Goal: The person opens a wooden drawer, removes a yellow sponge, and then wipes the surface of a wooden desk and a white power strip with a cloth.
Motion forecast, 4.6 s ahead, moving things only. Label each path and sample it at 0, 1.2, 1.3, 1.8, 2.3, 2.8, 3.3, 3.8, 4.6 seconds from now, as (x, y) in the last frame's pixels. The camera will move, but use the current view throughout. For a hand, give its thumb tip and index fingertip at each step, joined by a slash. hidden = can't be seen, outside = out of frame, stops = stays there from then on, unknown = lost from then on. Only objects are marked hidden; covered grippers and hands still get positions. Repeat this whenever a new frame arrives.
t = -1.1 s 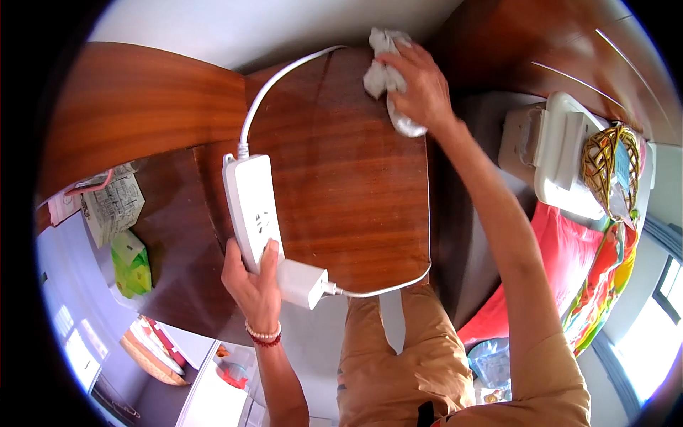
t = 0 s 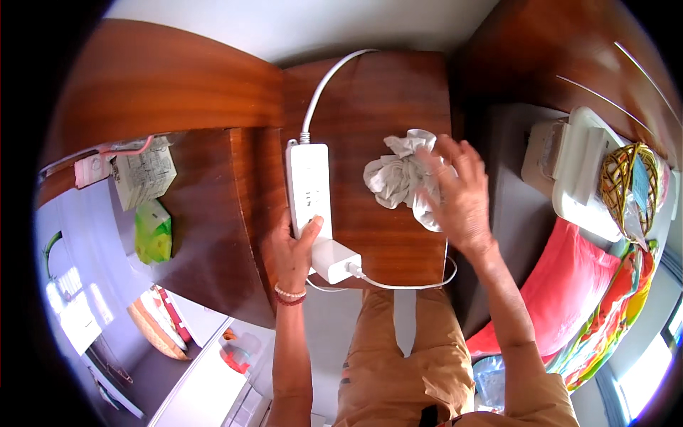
white power strip with plugged-in charger: (311, 203) (327, 201) (329, 200) (332, 204) (337, 206) (334, 197) (345, 191) (351, 175) (356, 167)
crumpled white cloth: (408, 178) (337, 201) (336, 210) (335, 173) (357, 196) (440, 183) (417, 286) (428, 242) (394, 244)
left hand: (320, 217)/(311, 209) (338, 224)/(326, 212) (335, 227)/(321, 209) (347, 227)/(336, 222) (314, 204)/(343, 203) (310, 193)/(340, 191) (325, 184)/(349, 186) (331, 173)/(359, 176) (345, 168)/(362, 168)
right hand: (428, 185)/(424, 151) (351, 235)/(315, 213) (352, 235)/(316, 219) (338, 194)/(309, 174) (371, 227)/(343, 199) (449, 201)/(447, 172) (423, 320)/(413, 282) (431, 262)/(428, 235) (395, 274)/(388, 236)

